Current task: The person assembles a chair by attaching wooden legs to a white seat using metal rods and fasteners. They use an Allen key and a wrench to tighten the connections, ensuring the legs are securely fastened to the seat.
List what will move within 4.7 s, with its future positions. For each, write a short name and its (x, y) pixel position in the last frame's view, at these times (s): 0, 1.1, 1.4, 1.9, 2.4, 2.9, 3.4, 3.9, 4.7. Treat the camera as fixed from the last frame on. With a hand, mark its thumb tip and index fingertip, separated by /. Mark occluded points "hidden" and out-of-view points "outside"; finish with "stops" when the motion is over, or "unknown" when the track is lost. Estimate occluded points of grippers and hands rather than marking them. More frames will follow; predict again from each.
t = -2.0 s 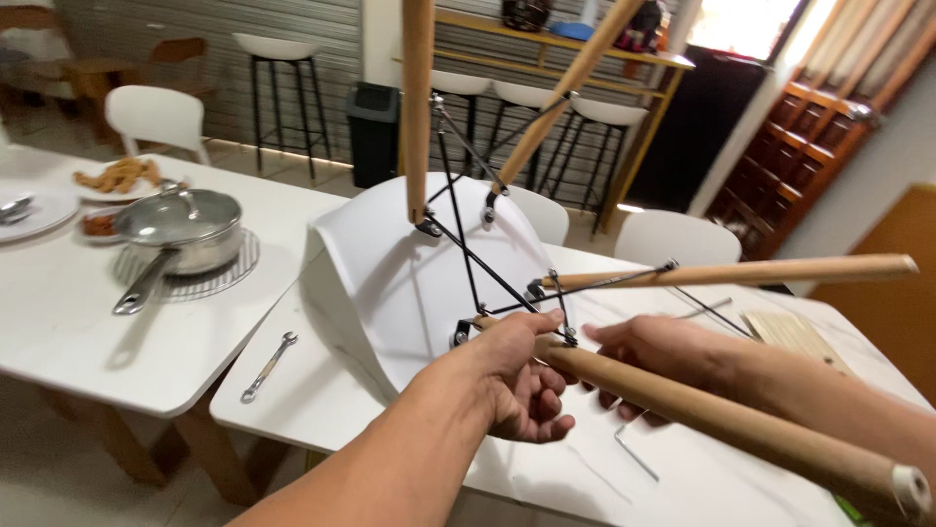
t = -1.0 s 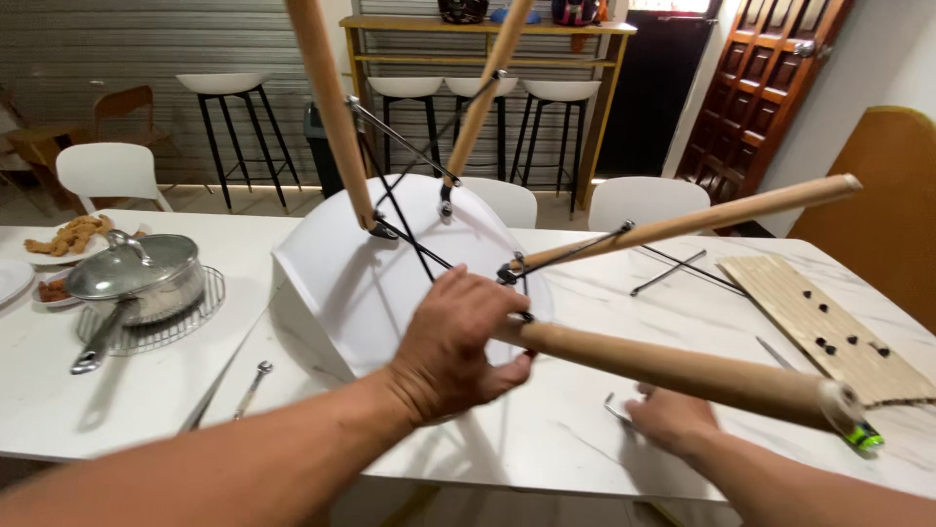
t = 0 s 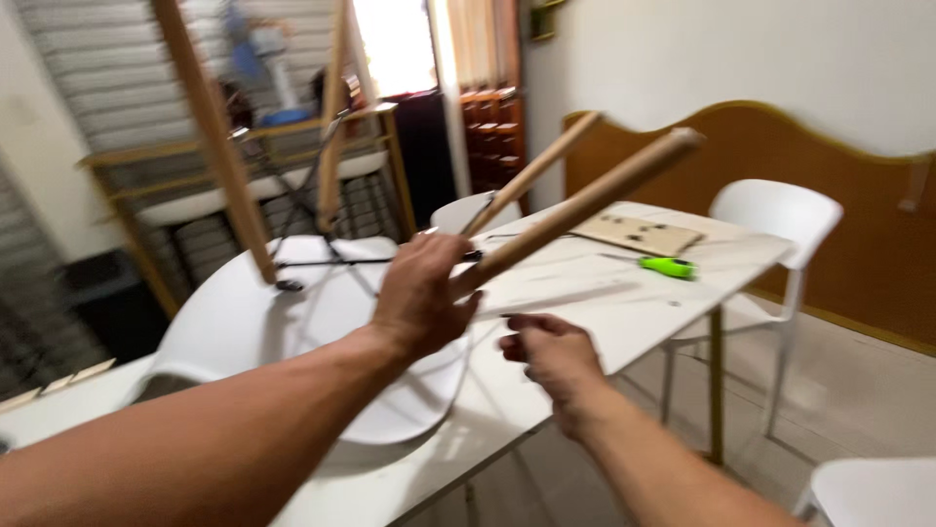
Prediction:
white chair with wooden legs: (348, 285) (345, 297) (345, 295) (354, 294) (354, 285) (367, 305) (360, 305) stops
Allen key: (512, 316) (500, 298) (498, 296) (508, 295) (481, 327) (497, 312) (506, 324) stops
silver combination wrench: outside outside outside outside outside outside outside outside (438, 253)
left hand: (478, 290)/(472, 256) (480, 297)/(466, 257) (481, 292)/(468, 252) (483, 294)/(470, 256) (483, 286)/(467, 259) (477, 270)/(472, 253) (215, 501)/(189, 508) outside (438, 269)/(437, 251)
right hand: (516, 323)/(503, 322) (499, 298)/(495, 291) (493, 301)/(489, 296) (501, 294)/(495, 285) (500, 286)/(482, 291) (506, 279)/(499, 289) (509, 283)/(504, 299) (503, 290)/(495, 305) (510, 290)/(492, 303)

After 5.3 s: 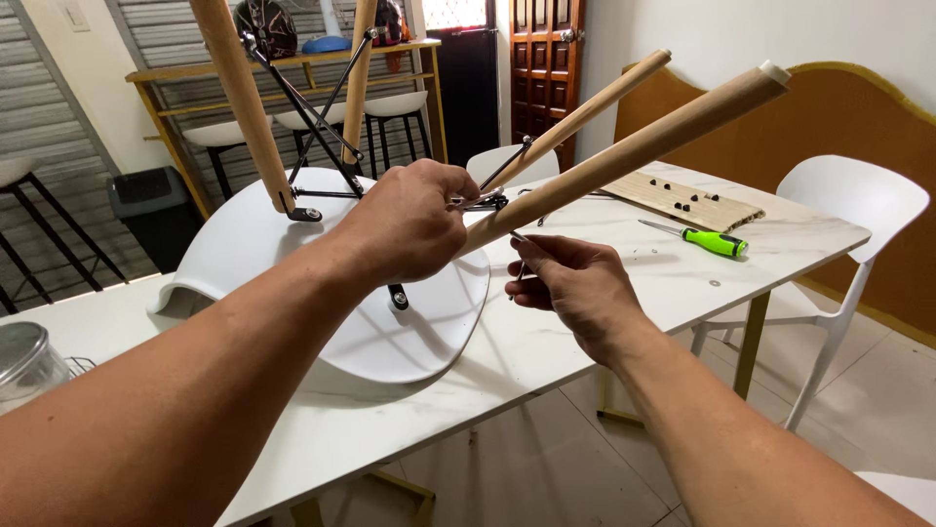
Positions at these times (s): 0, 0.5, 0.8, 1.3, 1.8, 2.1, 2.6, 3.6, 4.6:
white chair with wooden legs: (374, 290) (380, 270) (382, 263) (385, 270) (387, 275) (389, 278) (391, 275) stops
Allen key: (521, 261) (515, 255) (510, 258) (505, 260) (498, 262) (499, 262) (514, 265) (520, 238) (531, 233)
silver combination wrench: (471, 205) (477, 205) (487, 205) (492, 212) (493, 219) (496, 221) stops
left hand: (448, 213)/(472, 204) (448, 210)/(486, 196) (457, 203)/(489, 198) (457, 209)/(491, 204) (465, 215)/(498, 209) (464, 218)/(499, 206) (460, 216)/(497, 205) stops
right hand: (523, 245)/(510, 249) (517, 246)/(508, 245) (516, 247)/(507, 247) (523, 246)/(507, 242) (521, 245)/(503, 245) (521, 240)/(501, 245) (521, 254)/(509, 252) (515, 249)/(511, 240) (522, 234)/(520, 231)

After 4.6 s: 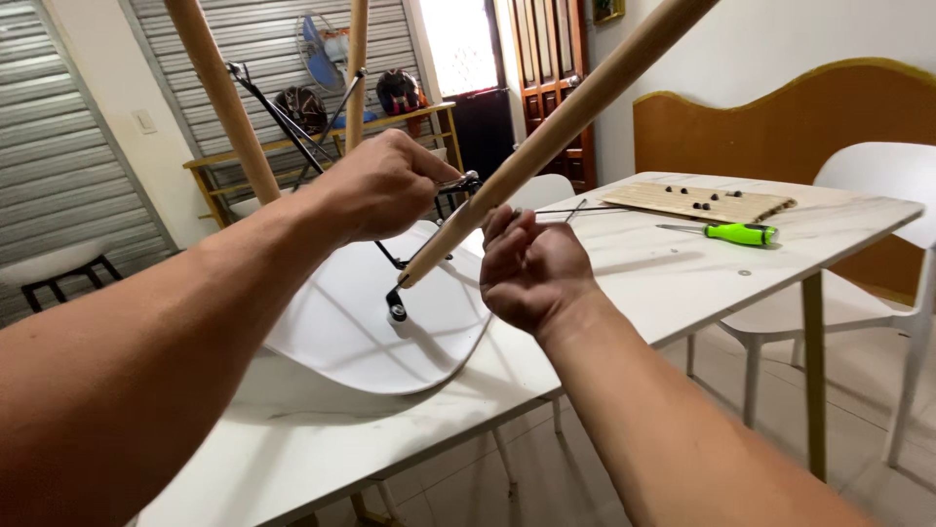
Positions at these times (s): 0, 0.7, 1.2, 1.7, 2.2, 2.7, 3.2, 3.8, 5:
Allen key: (512, 214) (497, 217) (498, 217) (494, 220) (493, 218) (496, 219) (492, 225) (470, 265) (560, 298)
right hand: (504, 217)/(498, 210) (497, 225)/(482, 228) (501, 229)/(503, 215) (492, 234)/(490, 217) (492, 228)/(488, 215) (494, 223)/(483, 222) (502, 210)/(493, 201) (490, 221)/(473, 234) (585, 303)/(589, 301)

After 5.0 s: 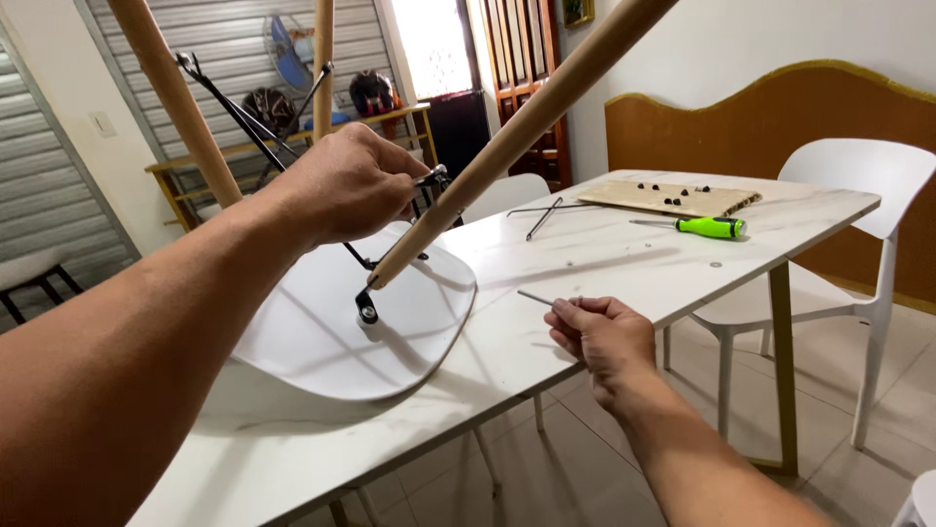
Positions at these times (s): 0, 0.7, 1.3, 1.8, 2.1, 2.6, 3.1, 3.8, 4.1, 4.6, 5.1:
white chair with wooden legs: (351, 266) (406, 241) (419, 224) (395, 207) (359, 227) (344, 227) (339, 234) (329, 238) stops
Allen key: (538, 299) hidden hidden hidden (540, 188) (521, 187) (523, 188) (517, 192) (519, 182) (515, 162) (512, 143)
silver combination wrench: (424, 179) (445, 179) (445, 172) (436, 182) (435, 197) (437, 188) (444, 184) (446, 177) (446, 184) (446, 197) (455, 192)
left hand: (404, 189)/(432, 180) (443, 177)/(442, 195) (441, 177)/(445, 194) (472, 218)/(446, 194) (476, 225)/(444, 182) (466, 208)/(449, 177) (473, 212)/(446, 184) (473, 207)/(441, 180) (472, 206)/(439, 183) (470, 208)/(436, 180) (477, 206)/(442, 186)
right hand: (563, 303)/(568, 301) (711, 237)/(710, 233) (692, 251)/(692, 251) (545, 167)/(543, 171) (463, 166)/(456, 167) (448, 171)/(438, 175) (451, 169)/(443, 175) (444, 165)/(439, 170) (445, 167)/(441, 168) (459, 176)/(451, 178) (458, 175)/(452, 181)

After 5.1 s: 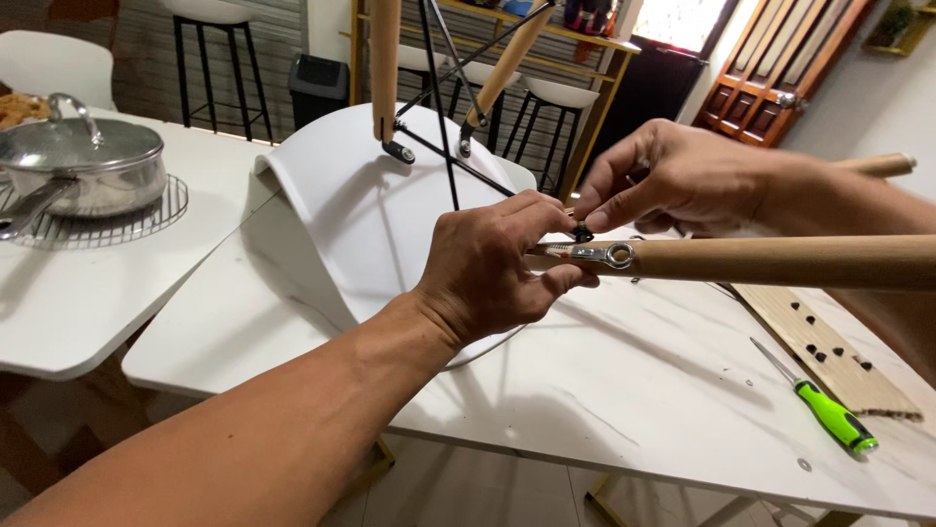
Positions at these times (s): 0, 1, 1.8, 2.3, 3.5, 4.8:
white chair with wooden legs: (427, 212) (419, 213) (417, 211) (413, 209) (414, 253) (415, 286)
Allen key: (679, 230) hidden hidden hidden (534, 390) (561, 311)
silver combination wrench: (578, 253) (580, 258) (576, 256) (570, 250) (548, 219) (545, 261)
left hand: (588, 282)/(568, 239) (603, 282)/(549, 228) (602, 281)/(547, 225) (599, 272)/(548, 222) (533, 228)/(544, 242) (516, 264)/(549, 254)
right hand: (595, 223)/(586, 223) (568, 219)/(579, 247) (570, 217)/(582, 248) (562, 203)/(593, 258) (529, 354)/(522, 354) (552, 322)/(546, 313)

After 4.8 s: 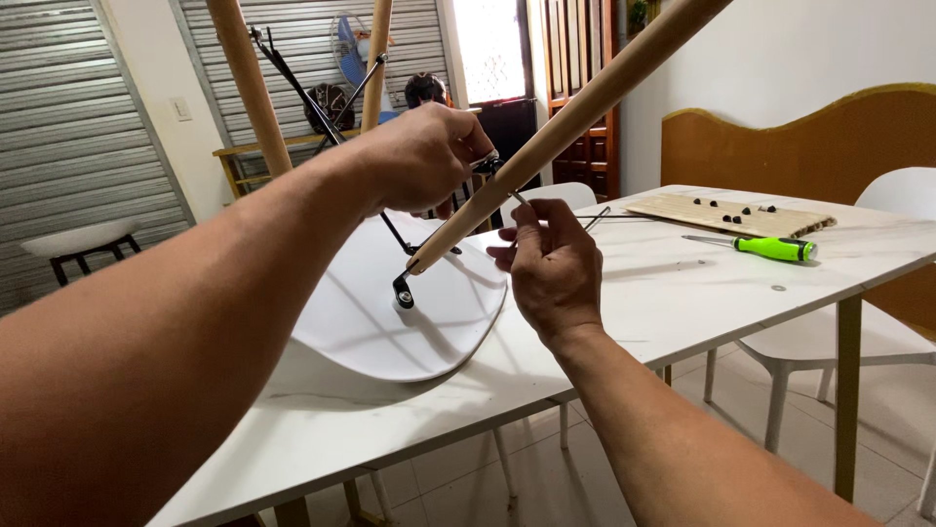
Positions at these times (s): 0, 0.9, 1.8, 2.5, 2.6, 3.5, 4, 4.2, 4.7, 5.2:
white chair with wooden legs: (383, 249) (385, 249) (386, 242) (386, 250) (390, 252) (392, 252) (398, 247) (398, 248) (400, 245) (406, 245)
left hand: (460, 170)/(483, 158) (473, 163)/(487, 158) (501, 196)/(480, 165) (495, 202)/(484, 169) (496, 206)/(481, 175) (503, 202)/(480, 161) (500, 196)/(481, 172) (502, 196)/(481, 172) (496, 196)/(478, 168) (494, 194)/(475, 165)
right hand: (518, 211)/(511, 217) (502, 208)/(494, 219) (523, 199)/(531, 183) (527, 206)/(519, 199) (530, 212)/(514, 206) (511, 209)/(506, 210) (514, 202)/(507, 190) stops

